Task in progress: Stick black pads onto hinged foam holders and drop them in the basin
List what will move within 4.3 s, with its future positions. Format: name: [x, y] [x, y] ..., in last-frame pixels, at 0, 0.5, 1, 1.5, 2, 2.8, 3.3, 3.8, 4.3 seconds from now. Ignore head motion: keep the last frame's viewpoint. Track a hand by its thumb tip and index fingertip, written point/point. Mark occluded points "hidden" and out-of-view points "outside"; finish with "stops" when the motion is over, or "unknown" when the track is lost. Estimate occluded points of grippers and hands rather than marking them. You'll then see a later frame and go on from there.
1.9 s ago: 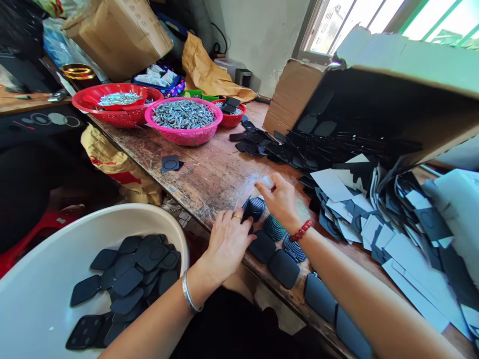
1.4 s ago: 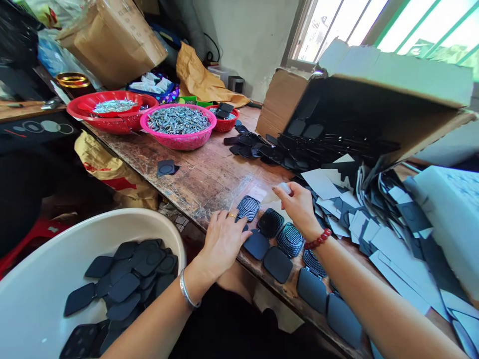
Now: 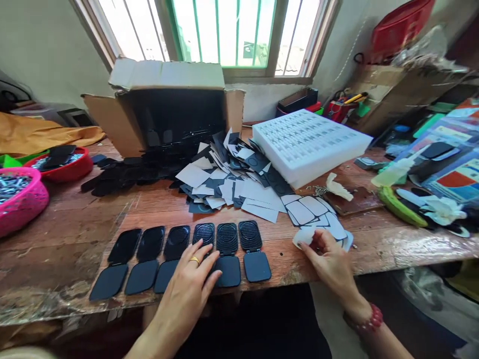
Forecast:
small white glue bottle: [305, 236] [374, 226] [370, 230] stops
silver metal ring: hidden hidden hidden [294, 137] [278, 171] [248, 230] stops
silver metal ring: hidden hidden hidden hidden hidden hidden hidden [297, 137] [228, 221]
left hand: [216, 268]/[219, 252] [248, 270]/[252, 248] [247, 272]/[253, 250] [256, 272]/[254, 250] [255, 272]/[252, 250] [254, 272]/[252, 250] [254, 272]/[254, 251] [229, 267]/[232, 247] [229, 271]/[228, 251]
right hand: [299, 240]/[304, 234] [364, 225]/[382, 231] [308, 159]/[304, 161] [290, 131]/[292, 139] [260, 215]/[260, 218] [259, 236]/[255, 242] [297, 152]/[293, 156] [296, 128]/[296, 136] [228, 216]/[234, 220]

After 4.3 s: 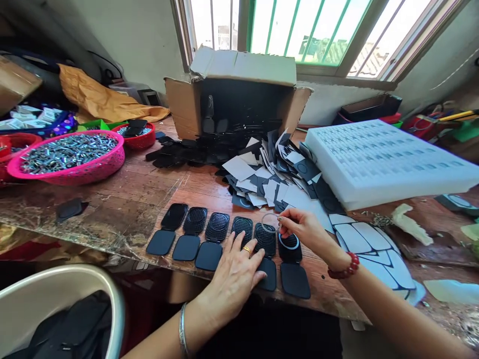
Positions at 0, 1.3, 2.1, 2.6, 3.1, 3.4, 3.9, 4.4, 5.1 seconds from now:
silver metal ring: [270, 222] [264, 234] stops
silver metal ring: hidden hidden [375, 145] [257, 211] [241, 226] stops
left hand: [263, 273]/[265, 252] [259, 271]/[263, 253] [261, 266]/[260, 240] [242, 263]/[241, 246] [242, 262]/[241, 245] [242, 262]/[242, 244] [238, 259]/[241, 245] [242, 261]/[242, 244] [219, 251]/[218, 237]
right hand: [274, 218]/[277, 224] [298, 200]/[296, 199] [363, 143]/[371, 146] [259, 208]/[263, 209] [247, 230]/[247, 239] [254, 228]/[250, 233] [388, 143]/[386, 151] [362, 134]/[360, 139] [232, 204]/[235, 209]

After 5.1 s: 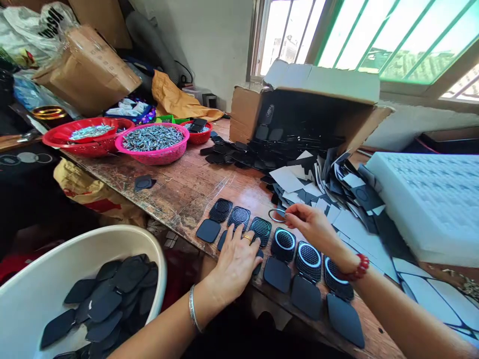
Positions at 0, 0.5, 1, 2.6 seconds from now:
silver metal ring: [278, 215] [260, 227] stops
left hand: [260, 256]/[259, 242] [259, 257]/[258, 240] [259, 257]/[259, 241] [251, 251]/[258, 241]
right hand: [283, 214]/[285, 219] [266, 237]/[266, 242] [313, 220]/[307, 220] unknown

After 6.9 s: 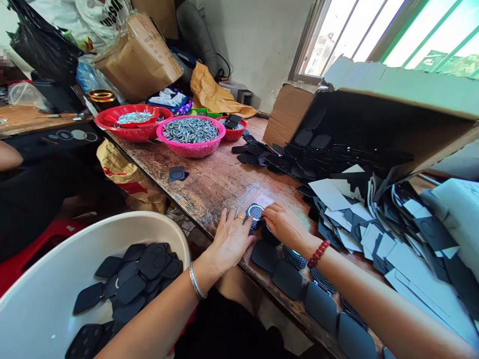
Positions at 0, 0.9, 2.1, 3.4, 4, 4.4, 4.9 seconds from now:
black adhesive pad: hidden hidden hidden [397, 308] [368, 306] [361, 305] [371, 318]
black adhesive pad: hidden hidden hidden [413, 272] [391, 276] [395, 286] [401, 300]
white pad backing sheet: hidden hidden hidden [364, 276] [344, 279] [332, 289] [345, 293]
left hand: [253, 236]/[253, 220] [279, 247]/[268, 245] outside [422, 337]/[380, 290] [389, 314]/[367, 291] [389, 321]/[388, 318] [396, 306]/[364, 315]
right hand: [265, 217]/[262, 222] [466, 328]/[453, 329] [452, 350]/[436, 335] [444, 307]/[419, 292] [403, 305]/[399, 287] [387, 305]/[375, 304] [393, 330]/[379, 328]

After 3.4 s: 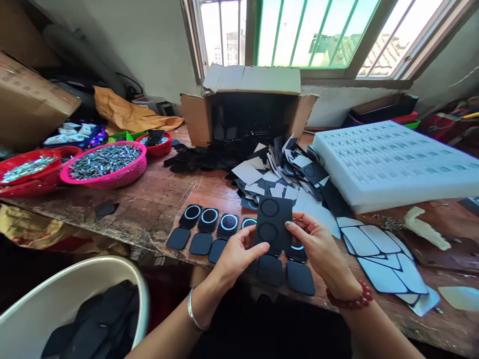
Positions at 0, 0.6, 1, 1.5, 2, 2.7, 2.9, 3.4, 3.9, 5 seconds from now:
black adhesive pad: [269, 235] [253, 244] [244, 246] [249, 250] [240, 288] [240, 278] [236, 276] [223, 267] [234, 270] [200, 264]
black adhesive pad: [274, 208] [263, 217] [263, 222] [263, 230] [267, 226] [268, 247] [272, 242] [313, 224] [389, 250] [247, 233]
white pad backing sheet: [272, 223] [260, 232] [252, 243] [259, 242] [264, 243] [272, 269] [270, 260] [261, 256] [363, 241] hidden
left hand: [272, 246]/[266, 229] [259, 242]/[256, 234] [258, 246]/[263, 244] [256, 235]/[252, 250] [263, 234]/[254, 242] [274, 254]/[272, 256] [270, 252]/[270, 244] [260, 251]/[261, 245] [274, 242]/[268, 240] [221, 235]/[215, 218]
right hand: [283, 222]/[284, 219] [264, 232]/[258, 223] [255, 237]/[251, 240] [260, 251]/[251, 254] [261, 280]/[264, 291] [274, 242]/[269, 248] [276, 236]/[273, 246] [319, 218]/[318, 225] [398, 234]/[393, 244] [254, 233]/[258, 243]

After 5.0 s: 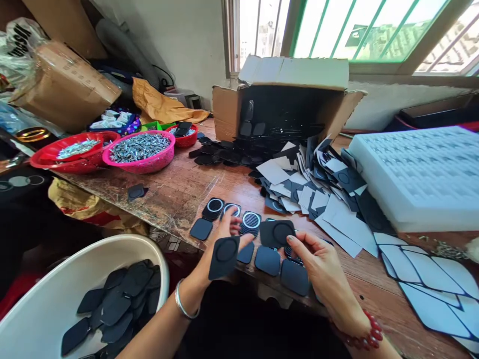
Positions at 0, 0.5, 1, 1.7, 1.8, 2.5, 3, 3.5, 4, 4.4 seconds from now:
black hinged holder: [207, 218] [205, 218] [226, 237] [272, 280] [272, 280] [272, 280] [271, 278] [270, 276] stops
black adhesive pad: [224, 257] [193, 231] [206, 243] [235, 271] [235, 271] [235, 271] [235, 273] [233, 273] [230, 270] [231, 270]
black adhesive pad: [277, 234] [281, 233] [285, 246] [298, 265] [297, 265] [294, 266] [292, 265] stops
left hand: [246, 232]/[239, 214] [211, 224]/[202, 205] unknown
right hand: [286, 236]/[287, 247] [287, 235]/[291, 245] [294, 245]/[299, 258] [308, 261]/[312, 272] [309, 261]/[313, 273] [306, 262]/[308, 274] [301, 262]/[306, 275] [299, 262]/[306, 276] stops

